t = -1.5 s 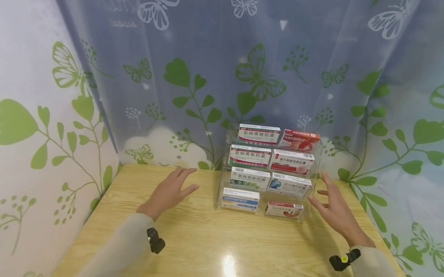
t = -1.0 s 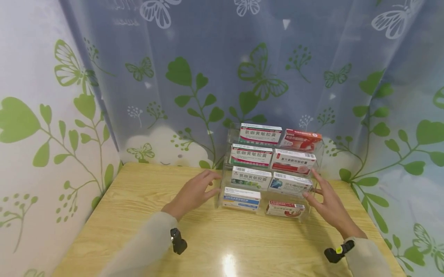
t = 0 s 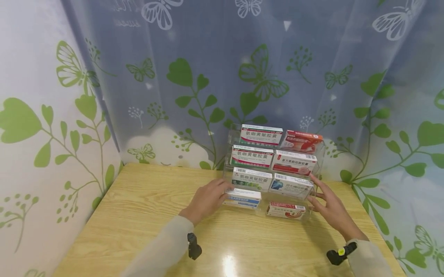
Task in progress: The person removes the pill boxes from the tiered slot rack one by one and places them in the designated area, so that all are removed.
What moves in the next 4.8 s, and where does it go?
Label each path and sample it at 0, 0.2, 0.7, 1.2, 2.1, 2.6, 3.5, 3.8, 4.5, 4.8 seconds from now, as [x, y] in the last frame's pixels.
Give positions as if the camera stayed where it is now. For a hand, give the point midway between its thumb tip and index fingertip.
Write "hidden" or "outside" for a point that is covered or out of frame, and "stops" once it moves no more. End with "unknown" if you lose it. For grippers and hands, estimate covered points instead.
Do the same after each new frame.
white pill box with blue and yellow bands: [243, 199] [244, 194] [225, 178] [186, 174] [150, 192] stops
left hand: [232, 189] [232, 186] [212, 171] [176, 166] [144, 176] [143, 178] [145, 184] [150, 176] [211, 175] [233, 178]

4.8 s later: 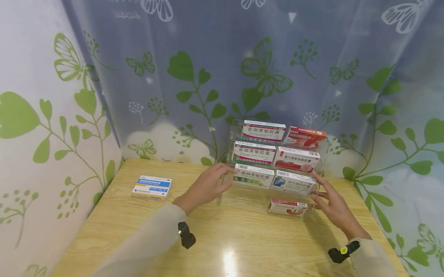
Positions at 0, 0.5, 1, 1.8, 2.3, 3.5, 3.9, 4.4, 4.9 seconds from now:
small white pill box with red arcs: [288, 208] [288, 208] [288, 208] [288, 208] [278, 195] [193, 176] [185, 188] stops
left hand: [234, 175] [265, 186] [278, 195] [277, 198] [264, 184] [184, 166] [179, 176] [178, 179] [178, 186]

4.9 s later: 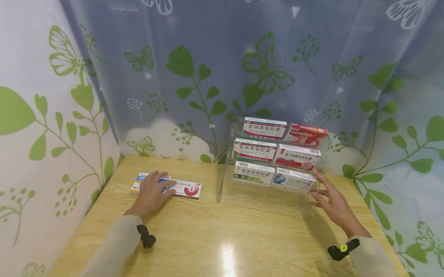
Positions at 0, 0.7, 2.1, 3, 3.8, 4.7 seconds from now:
white pill box with green picture strip: [254, 173] [254, 173] [253, 175] [220, 165] [147, 198] [141, 204]
left hand: [178, 183] [198, 168] [240, 165] [206, 154] [139, 182] [136, 186]

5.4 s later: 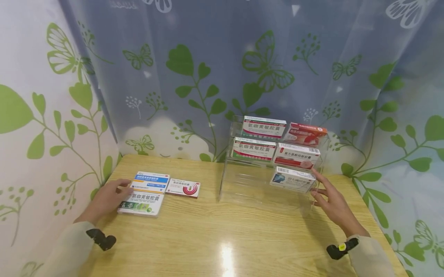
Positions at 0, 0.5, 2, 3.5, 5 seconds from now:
white pill box with blue head picture: [293, 179] [293, 179] [293, 179] [250, 157] [176, 207]
left hand: [138, 182] [172, 167] [278, 168] [234, 147] [171, 190]

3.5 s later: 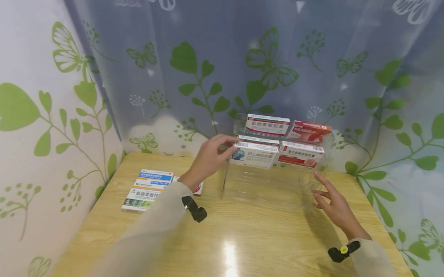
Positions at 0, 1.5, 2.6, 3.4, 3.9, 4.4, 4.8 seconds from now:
white pill box with blue head picture: [254, 155] [180, 205] [189, 206] stops
white pill box with magenta and green bands: [259, 141] [259, 141] [259, 141] [259, 141] [259, 148] [259, 151] [262, 144]
left hand: [238, 145] [174, 188] [177, 184] [229, 145] [245, 143] [248, 142] [250, 136]

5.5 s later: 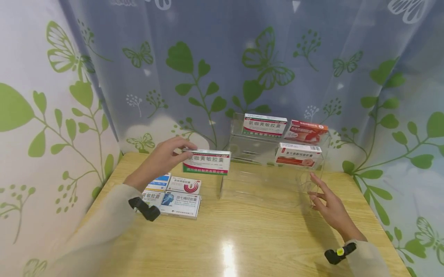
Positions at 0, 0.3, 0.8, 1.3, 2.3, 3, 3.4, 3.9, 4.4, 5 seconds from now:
white pill box with magenta and green bands: [207, 162] [166, 178] [132, 221] [128, 223] stops
white pill box with red band: [298, 155] [298, 155] [298, 155] [298, 155] [298, 155] [298, 155] [298, 155] [299, 155] [301, 156] [288, 143]
left hand: [197, 151] [159, 167] [130, 202] [128, 204] [160, 173] [228, 145] [261, 140] [284, 143] [287, 150] [271, 136]

